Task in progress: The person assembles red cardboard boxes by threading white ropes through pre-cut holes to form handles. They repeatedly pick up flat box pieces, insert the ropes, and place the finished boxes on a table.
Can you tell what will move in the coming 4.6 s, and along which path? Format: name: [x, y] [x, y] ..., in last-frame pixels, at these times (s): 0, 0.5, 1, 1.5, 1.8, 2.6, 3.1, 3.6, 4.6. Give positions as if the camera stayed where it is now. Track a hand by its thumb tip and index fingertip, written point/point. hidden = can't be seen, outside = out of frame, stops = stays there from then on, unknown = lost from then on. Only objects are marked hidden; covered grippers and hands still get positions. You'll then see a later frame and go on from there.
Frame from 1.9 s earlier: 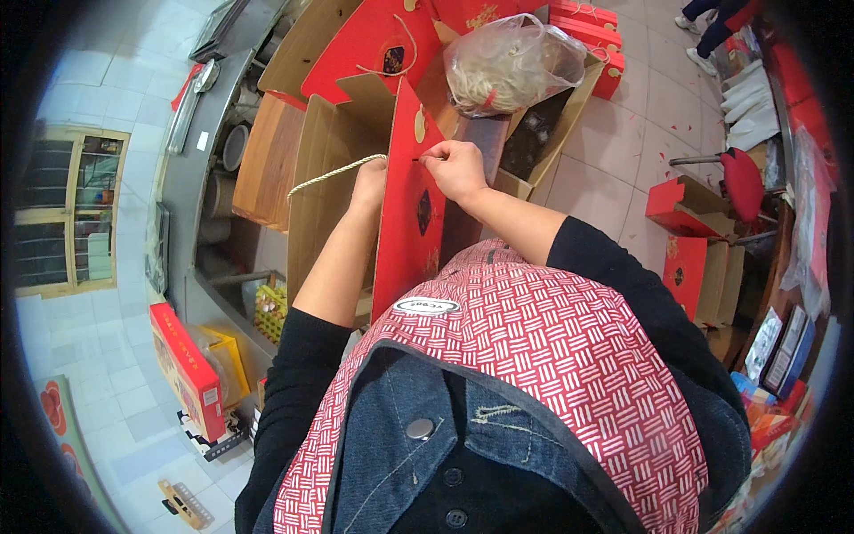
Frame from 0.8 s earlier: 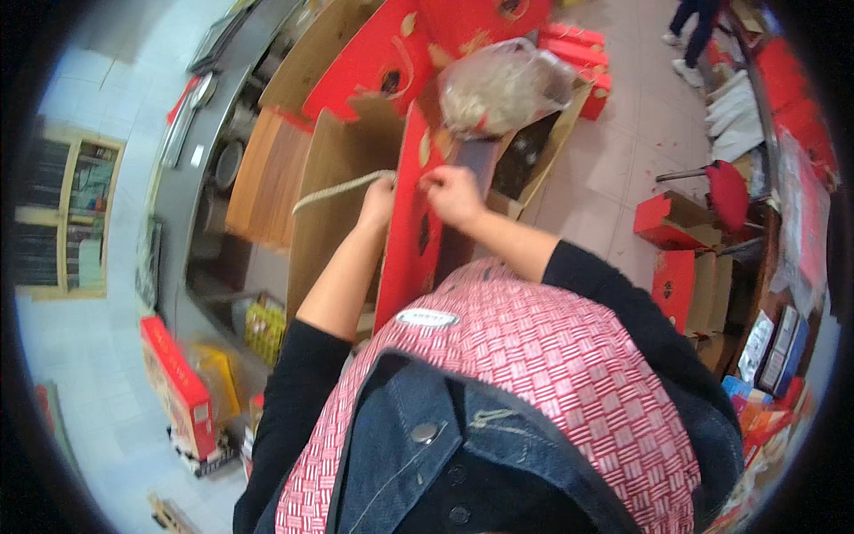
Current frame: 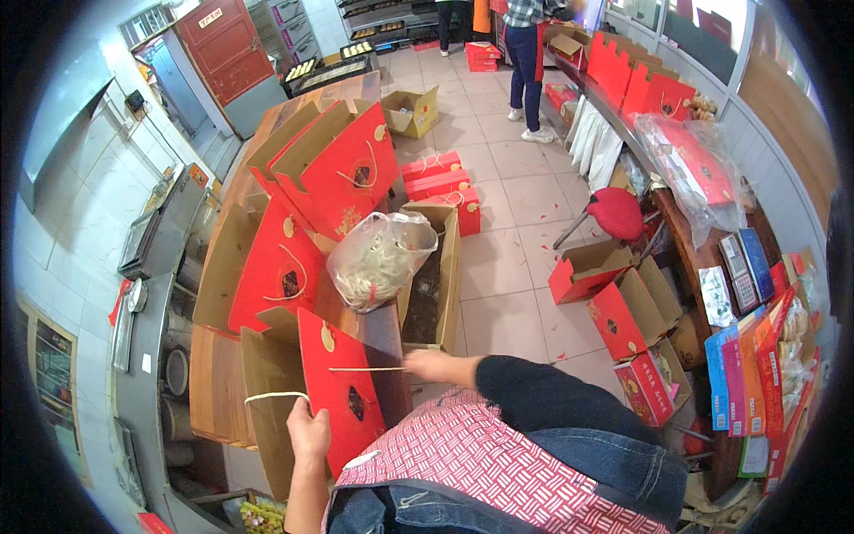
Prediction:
red cardboard gift box: [310, 394] [308, 389] [304, 398] [304, 403] [307, 401] [309, 412] [311, 411] [310, 408] [310, 401]
white rope handle: [367, 370] [404, 342] [341, 367] [395, 347] [398, 325] [363, 368] [356, 371] [353, 369] [361, 379]
left hand: [323, 412]/[317, 406] [324, 407]/[319, 403] [323, 404]/[319, 400] [319, 406]/[316, 401] [317, 400]/[312, 394] [328, 429]/[343, 434] [328, 422]/[342, 428] [329, 422]/[343, 430] [352, 427]/[363, 427]
right hand: [412, 372]/[410, 369] [515, 309]/[513, 316] [338, 379]/[340, 363] [466, 326]/[461, 329] [491, 262]/[491, 275] [365, 434]/[368, 436] [361, 430]/[364, 431] [362, 425]/[366, 428] [364, 437]/[361, 434]

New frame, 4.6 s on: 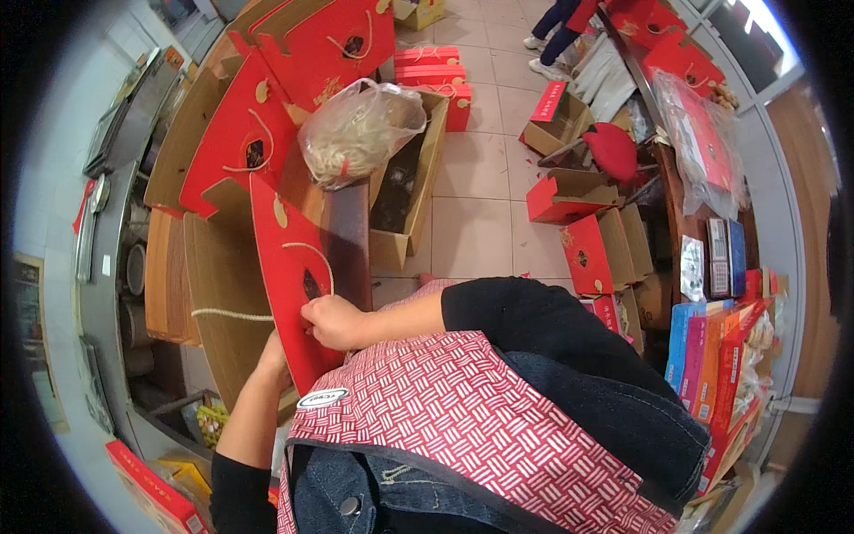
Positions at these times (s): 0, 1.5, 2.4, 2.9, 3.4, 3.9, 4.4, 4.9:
red cardboard gift box: [260, 280] [239, 309] [289, 307] [264, 250] [274, 249] [274, 253] [290, 253] [285, 255]
white rope handle: [320, 256] [287, 276] hidden hidden hidden hidden hidden hidden
white rope handle: hidden [334, 220] [481, 199] [391, 218] [309, 197] [308, 204] [313, 213] [318, 221]
left hand: [305, 314]/[317, 314] [295, 325]/[292, 329] [232, 281]/[224, 278] [269, 238]/[249, 238] [285, 205]/[296, 210] [285, 213]/[294, 216] [298, 197]/[314, 196] [314, 272]/[306, 258]
right hand: [317, 326]/[314, 323] [449, 46]/[417, 47] [577, 127]/[549, 129] [380, 206]/[377, 212] [308, 197]/[308, 200] [307, 209]/[309, 207] [319, 215]/[312, 163] [334, 233]/[337, 231]

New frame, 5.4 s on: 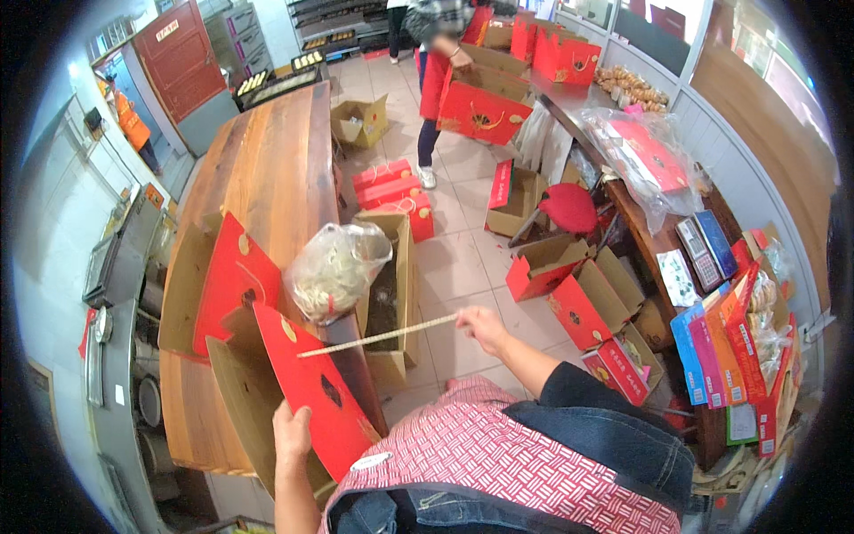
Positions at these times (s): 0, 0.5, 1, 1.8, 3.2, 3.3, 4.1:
red cardboard gift box: [294, 394] [282, 407] [282, 390] [282, 391] [280, 382] [283, 381] [287, 393]
white rope handle: [380, 336] [323, 345] [319, 352] [318, 353] [334, 358] [336, 358] [270, 408]
left hand: [305, 410]/[307, 395] [302, 392]/[313, 394] [300, 393]/[311, 394] [299, 388]/[313, 390] [288, 404]/[287, 410] [281, 408]/[274, 414] [250, 461]/[253, 450]
right hand: [460, 316]/[459, 321] [356, 327]/[352, 323] [332, 397]/[334, 399] [335, 402]/[337, 401] [370, 398]/[366, 395] [370, 398]/[366, 394] [348, 374]/[360, 367]

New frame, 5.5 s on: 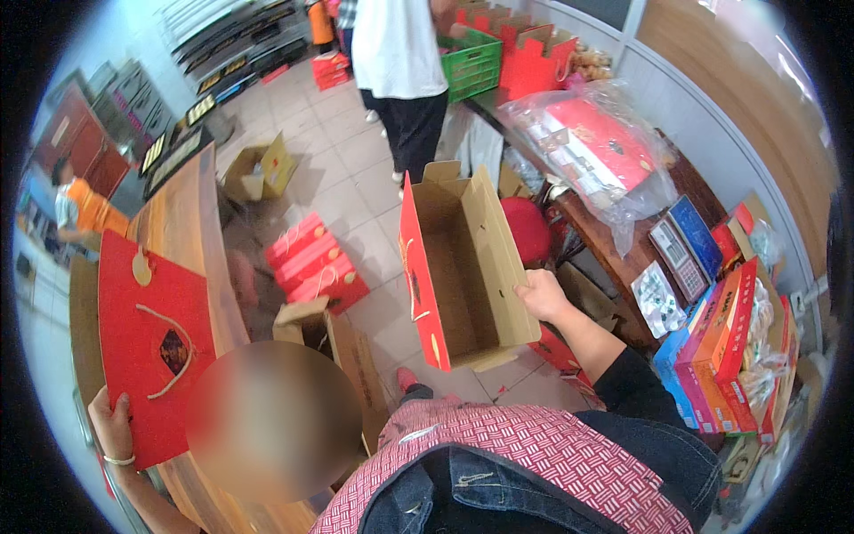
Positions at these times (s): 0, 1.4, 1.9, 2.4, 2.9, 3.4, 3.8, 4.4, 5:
red cardboard gift box: [464, 267] [616, 115] stops
red cardboard gift box: [147, 347] [590, 77] hidden hidden hidden hidden hidden [573, 93] [573, 93]
red cardboard gift box: [501, 299] [501, 299] [501, 299] [501, 299] [494, 310] [454, 357] [451, 360] [498, 375] outside
red cardboard gift box: [557, 327] [557, 327] [557, 327] [563, 329] [548, 345] [533, 361] [505, 357] [555, 378] [410, 465]
red cardboard gift box: [586, 297] [586, 297] [586, 297] [586, 300] [580, 310] [576, 324] [558, 342] [607, 369] [498, 382]
left hand: [127, 395]/[124, 381] [612, 52]/[613, 59] [456, 318]/[452, 313] [484, 330]/[477, 320] [494, 338]/[489, 341] [471, 372]/[467, 370] [489, 383]/[484, 383] [535, 410]/[528, 406] outside
right hand: [519, 286]/[519, 285] [607, 114]/[607, 104] [517, 308]/[513, 311] [582, 337]/[595, 329] [572, 331]/[574, 334] [564, 349]/[565, 348] [533, 362]/[534, 362] [574, 390]/[571, 388] [477, 438]/[471, 431]

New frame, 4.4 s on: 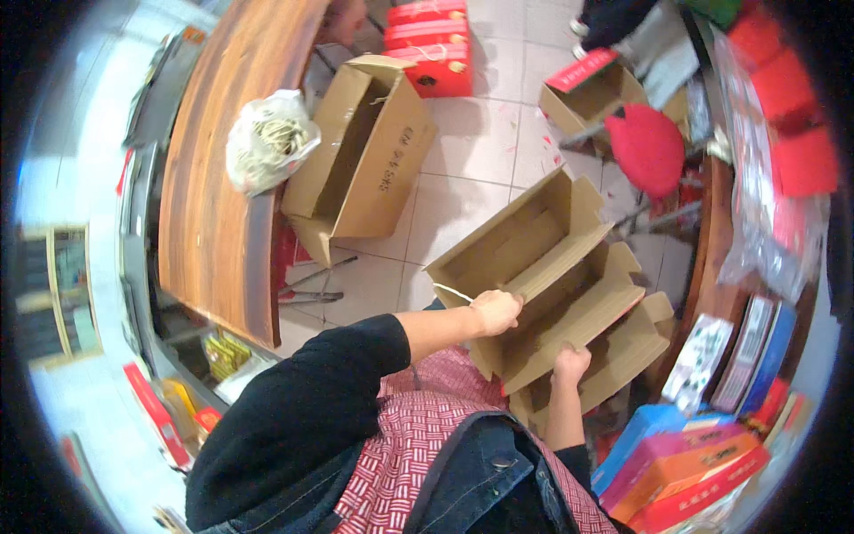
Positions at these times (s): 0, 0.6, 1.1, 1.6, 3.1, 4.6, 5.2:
red cardboard gift box: [514, 254] [157, 290] [141, 323] [116, 294] [125, 279] stops
red cardboard gift box: [560, 314] [229, 226] [145, 274] [136, 261] stops
red cardboard gift box: [607, 360] [301, 169] [131, 237] [128, 263] [178, 229] [202, 241] [183, 232]
white rope handle: hidden hidden hidden hidden [175, 164] [187, 188] [223, 195]
left hand: [510, 323]/[509, 311] [242, 352]/[226, 336] [138, 314]/[142, 311] [98, 274]/[95, 272] [158, 210]/[158, 205] [190, 195]/[195, 194] [174, 239]/[177, 233]
right hand: [564, 344]/[563, 340] [328, 262]/[341, 247] [135, 242]/[142, 239] [114, 227]/[120, 229] [172, 166]/[174, 165] [186, 191]/[187, 189] [239, 197]/[244, 197]

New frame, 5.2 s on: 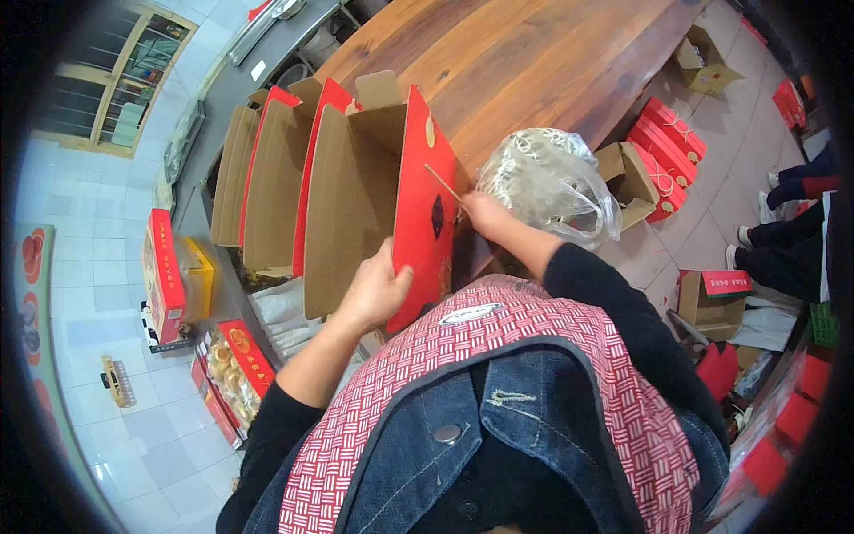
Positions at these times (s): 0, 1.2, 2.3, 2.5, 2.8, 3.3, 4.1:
red cardboard gift box: [380, 200] [389, 181] stops
white rope handle: [444, 184] [457, 162] [456, 164] [457, 163] [458, 171] [461, 195] [463, 189]
left hand: [410, 254]/[403, 232] [415, 234]/[426, 226] [420, 211]/[431, 220] [441, 220]/[446, 220] [417, 186]/[425, 197] [402, 168]/[394, 156] [424, 179]/[419, 162]
right hand: [467, 207]/[469, 208] [439, 221]/[440, 223] [436, 225]/[438, 222] [438, 224]/[442, 220] [455, 237]/[456, 232] [540, 239]/[534, 240] [517, 86]/[514, 97]

